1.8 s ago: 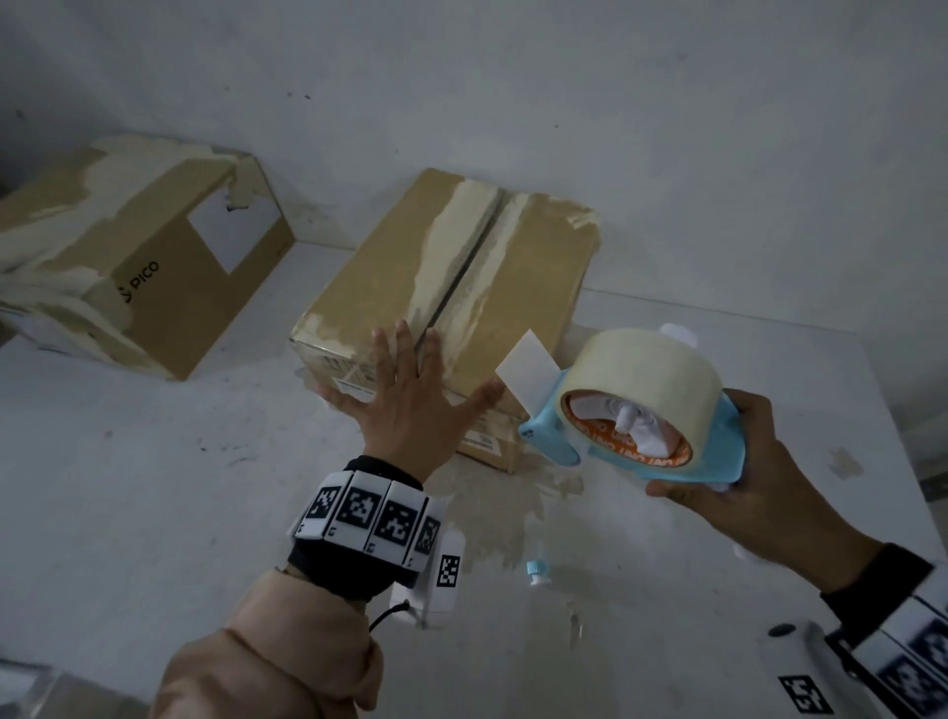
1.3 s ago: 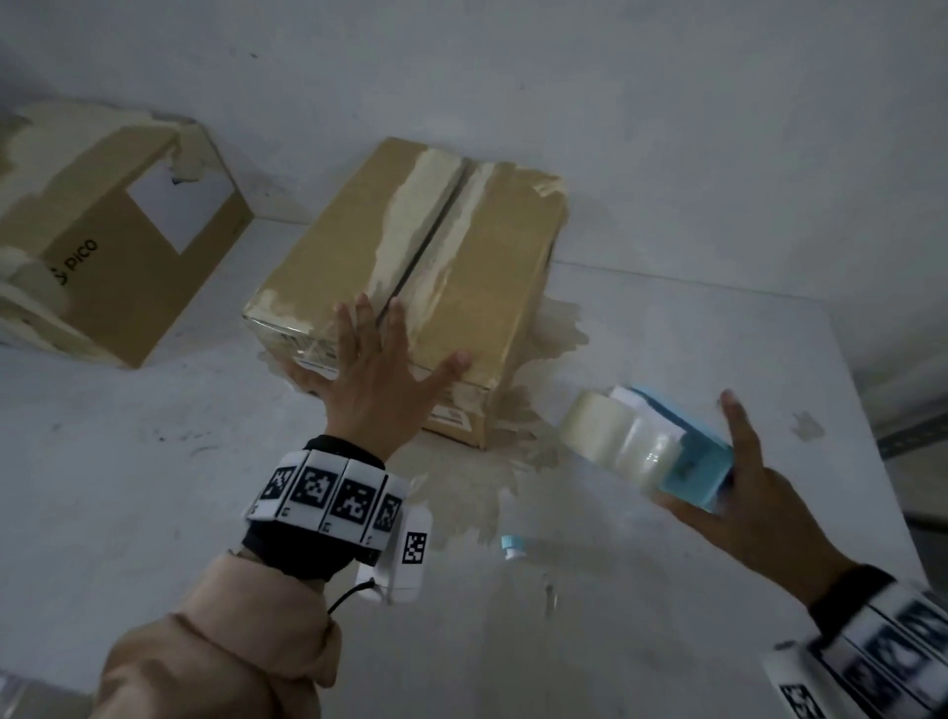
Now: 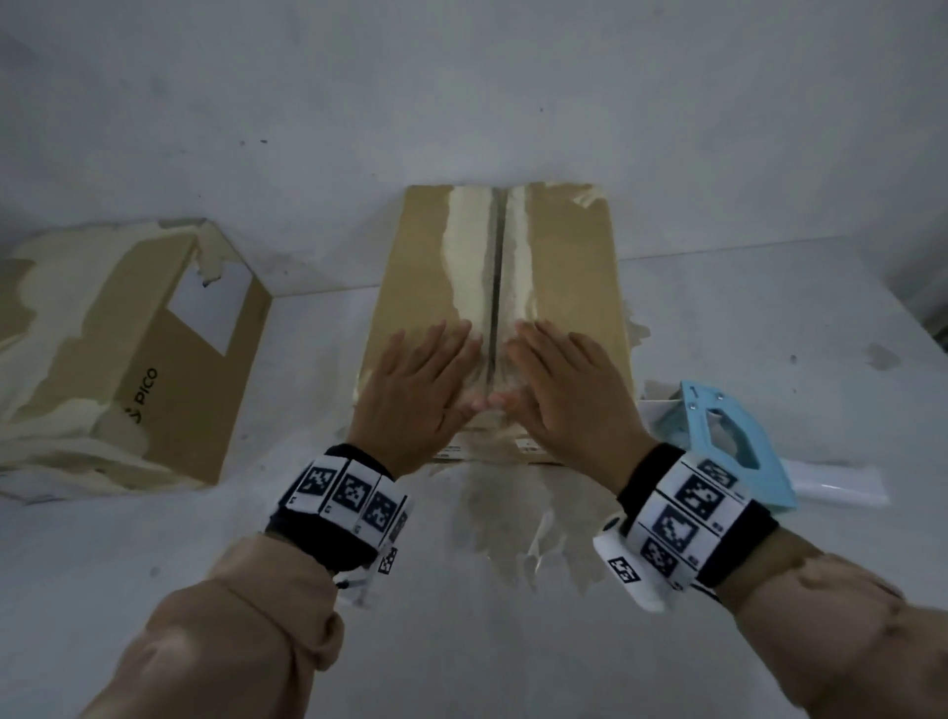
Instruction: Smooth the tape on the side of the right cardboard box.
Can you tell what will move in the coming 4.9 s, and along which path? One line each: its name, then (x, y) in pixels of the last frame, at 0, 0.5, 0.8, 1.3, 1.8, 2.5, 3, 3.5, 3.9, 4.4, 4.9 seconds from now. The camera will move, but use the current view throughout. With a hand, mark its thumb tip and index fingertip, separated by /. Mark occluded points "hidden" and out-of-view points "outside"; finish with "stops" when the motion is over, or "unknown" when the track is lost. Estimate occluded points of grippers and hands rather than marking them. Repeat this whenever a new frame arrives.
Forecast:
left hand: (486, 382)/(467, 365) (473, 404)/(461, 350) (493, 407)/(466, 352) (570, 403)/(522, 352) (571, 399)/(531, 347) (591, 419)/(545, 350) (576, 422)/(545, 324) (388, 389)/(384, 328) (406, 428)/(424, 381) (413, 450)/(427, 387) (438, 461)/(424, 385)
right hand: (494, 377)/(515, 353) (526, 409)/(536, 359) (505, 398)/(533, 360) (600, 405)/(593, 347) (595, 412)/(587, 360) (620, 391)/(586, 367) (635, 374)/(594, 339) (492, 382)/(509, 342) (486, 397)/(508, 360) (420, 446)/(456, 388) (403, 456)/(443, 391)

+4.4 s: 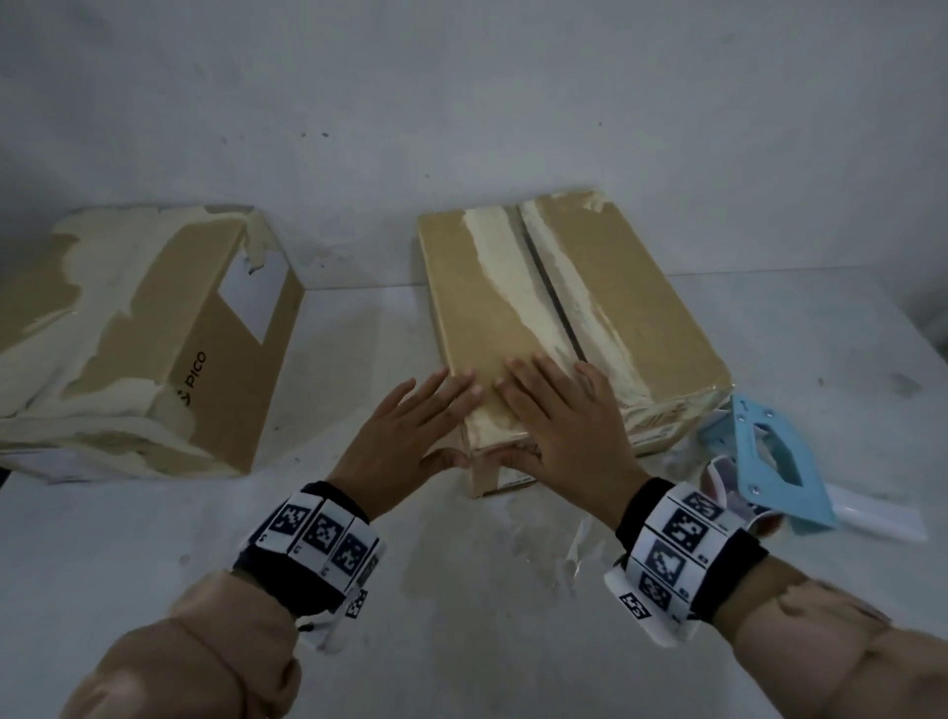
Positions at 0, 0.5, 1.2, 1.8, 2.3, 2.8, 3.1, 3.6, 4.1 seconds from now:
cardboard box with dark centre seam: (560, 329) (559, 329) (559, 329) (560, 331) (564, 333) (554, 333) (555, 329) (549, 340) (529, 353)
left hand: (472, 447)/(483, 386) (494, 459)/(483, 384) (494, 491)/(479, 386) (495, 434)/(480, 387) (503, 396)/(482, 340) (457, 286)/(431, 249) (454, 249)/(447, 221) (428, 240)/(414, 241) (398, 267)/(380, 272)
right hand: (481, 444)/(509, 389) (469, 451)/(500, 391) (470, 454)/(501, 394) (594, 384)/(615, 363) (593, 390)/(598, 366) (619, 358)/(624, 353) (623, 361)/(623, 341) (635, 361)/(629, 329) (641, 362)/(632, 318)

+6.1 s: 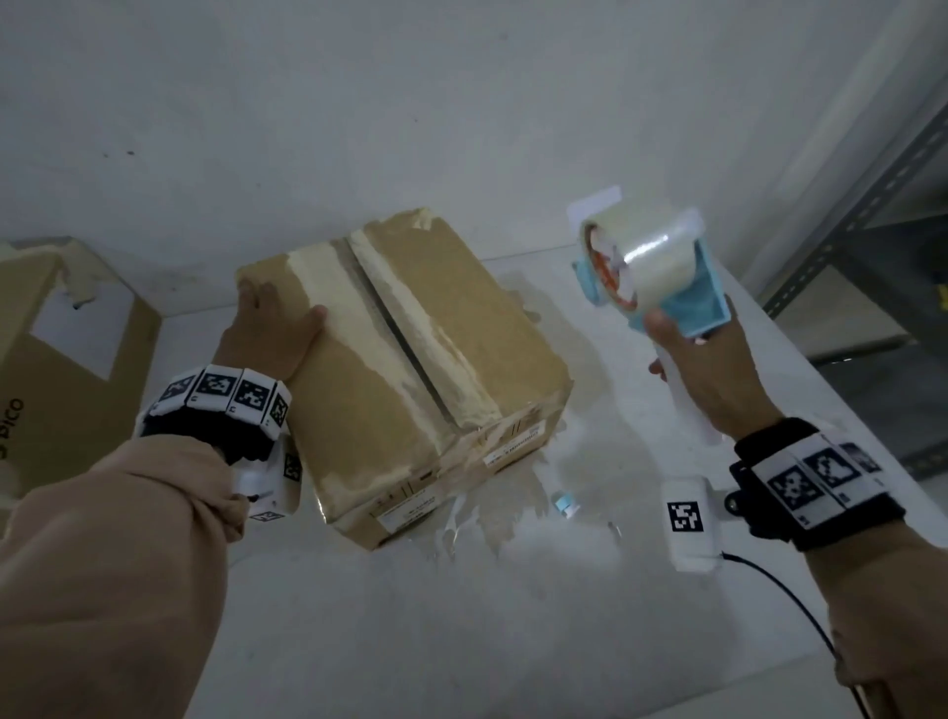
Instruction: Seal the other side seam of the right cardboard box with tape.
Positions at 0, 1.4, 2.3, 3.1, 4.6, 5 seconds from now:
cardboard box with dark centre seam: (403, 371) (430, 397) stops
blue tape dispenser with tape roll: (649, 267) (390, 164) (369, 161) (339, 180) (405, 199) (414, 203)
left hand: (324, 307)/(273, 295) (290, 275)/(286, 279) (324, 270)/(334, 261) (303, 254)/(302, 248) (285, 316)/(293, 329) (294, 324)/(314, 365)
right hand: (651, 308)/(661, 291) (436, 185)/(452, 166) (409, 176)/(414, 150) (387, 209)/(383, 141) (452, 236)/(449, 172) (452, 239)/(449, 178)

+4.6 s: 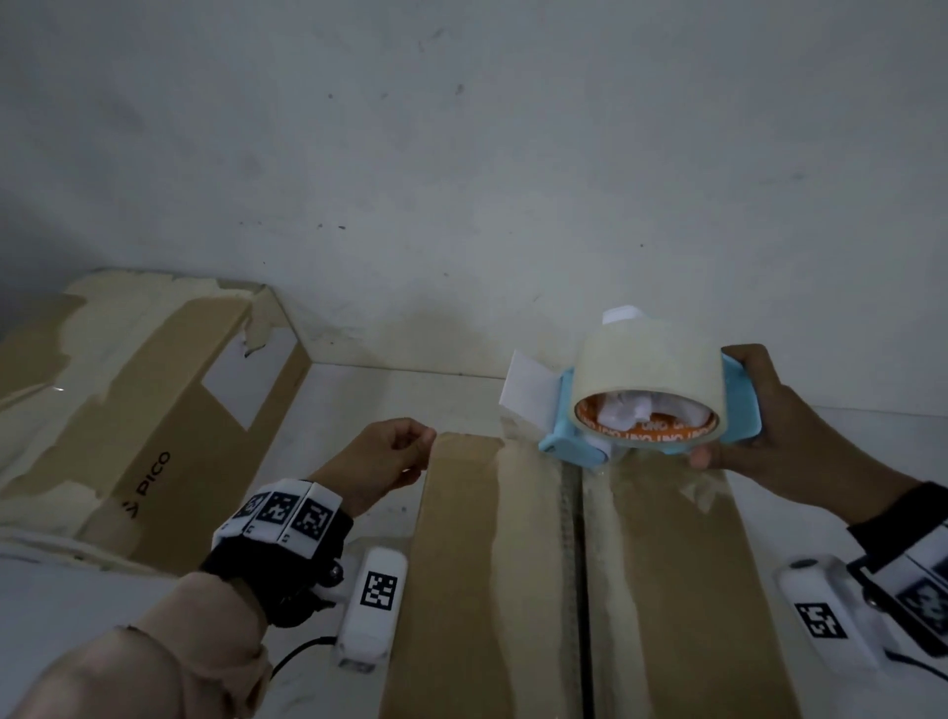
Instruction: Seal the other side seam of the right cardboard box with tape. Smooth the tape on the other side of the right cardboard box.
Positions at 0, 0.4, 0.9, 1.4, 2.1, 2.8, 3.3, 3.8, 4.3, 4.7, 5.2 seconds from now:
cardboard box with dark centre seam: (581, 593) (581, 593) (583, 603) (467, 586) (474, 603) (489, 621) (464, 632) (473, 639) (473, 639) (473, 639) (490, 640)
blue tape dispenser with tape roll: (649, 393) (656, 396) (661, 399) (653, 407) (651, 409) (786, 485) (828, 514) outside (936, 712) (815, 611) (822, 605)
left hand: (434, 433)/(439, 452) (440, 443)/(446, 494) (469, 465)/(461, 482) (472, 400)/(453, 384) (507, 434)/(487, 377) (606, 510)/(602, 476) (615, 517)/(603, 458) (625, 517)/(618, 451) (626, 513)/(616, 454) (646, 515)/(614, 440) (604, 507)/(576, 468)
right hand: (716, 476)/(717, 369) (707, 471)/(712, 372) (724, 485)/(725, 372) (688, 495)/(713, 396) (668, 492)/(718, 413) (798, 587)/(862, 508) (853, 621)/(900, 519) outside outside (846, 695)/(858, 608) (858, 698)/(849, 621)

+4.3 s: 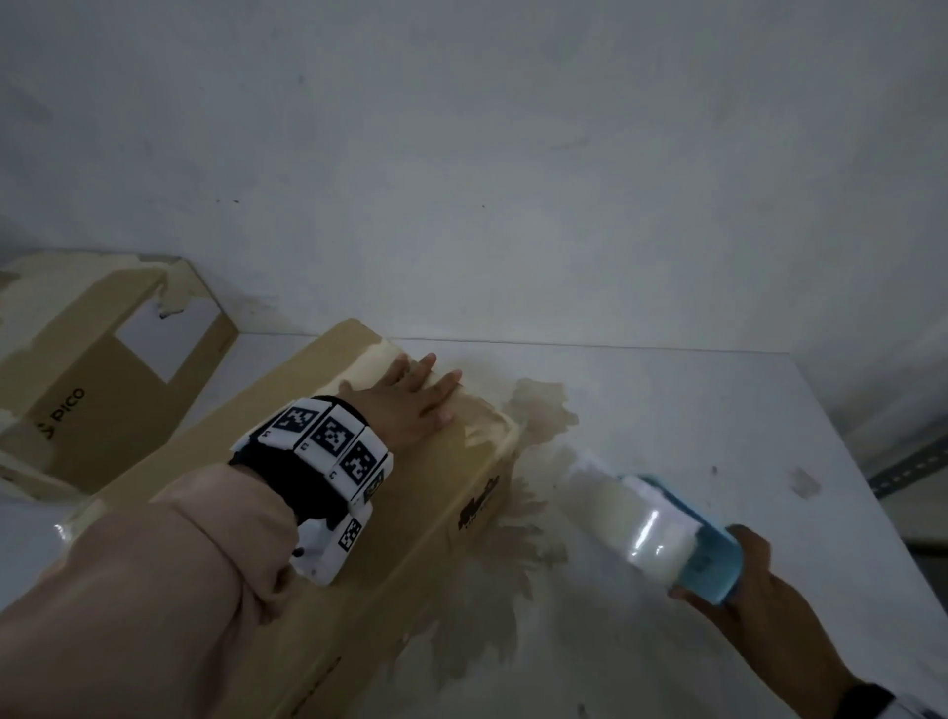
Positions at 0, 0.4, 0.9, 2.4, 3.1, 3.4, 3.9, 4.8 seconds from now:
cardboard box with dark centre seam: (314, 504) (314, 504) (327, 507) (320, 480) (316, 473) stops
blue tape dispenser with tape roll: (652, 531) (615, 490) (594, 461) stops
left hand: (450, 412)/(456, 373) (461, 410)/(451, 360) (416, 399)/(415, 381) (371, 336)/(363, 340) (369, 333)/(368, 340) (370, 334)/(371, 325) (360, 337)/(392, 306) (393, 352)/(381, 353)
right hand: (655, 591)/(702, 531) (642, 557)/(656, 489) (627, 543)/(625, 488) (447, 405)/(500, 451) (436, 427)/(461, 376) (444, 430)/(491, 356) (455, 425)/(473, 384) (395, 397)/(412, 361)

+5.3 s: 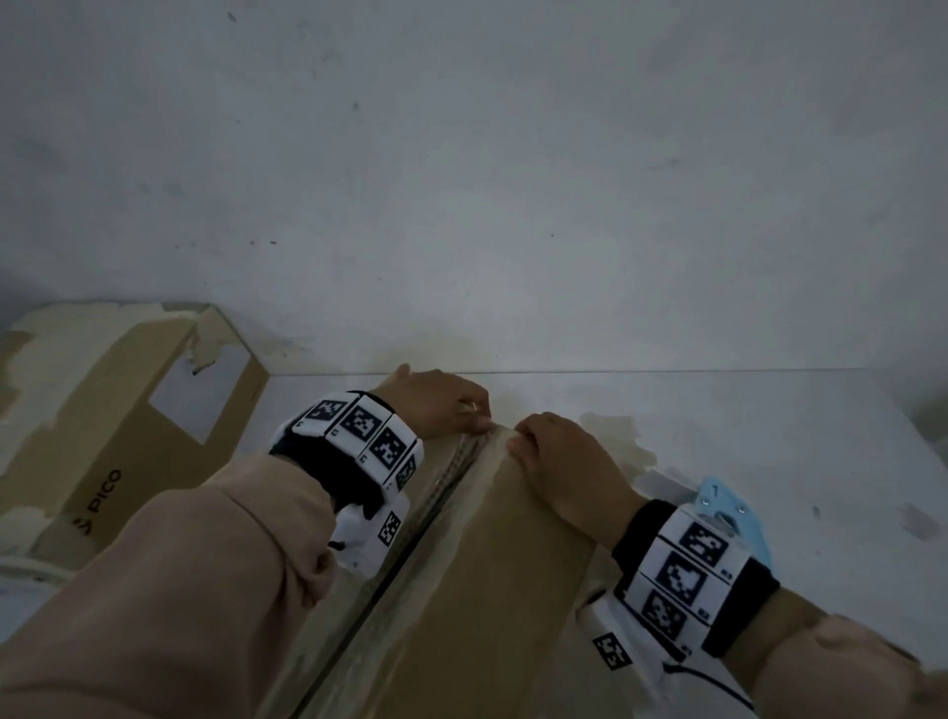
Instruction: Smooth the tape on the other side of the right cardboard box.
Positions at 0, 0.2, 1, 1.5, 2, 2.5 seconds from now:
cardboard box with dark centre seam: (422, 563) (422, 563) (346, 551) (312, 526) (305, 495) (257, 459)
left hand: (494, 420)/(484, 426) (491, 420)/(484, 425) (367, 576)/(349, 491) (314, 626)/(312, 517) (308, 560)/(306, 548) (280, 521)/(261, 453)
right hand: (514, 430)/(515, 437) (558, 449)/(564, 466) (488, 451)/(481, 394) (440, 435)/(454, 392) (395, 420)/(433, 375) (332, 437)/(365, 377)

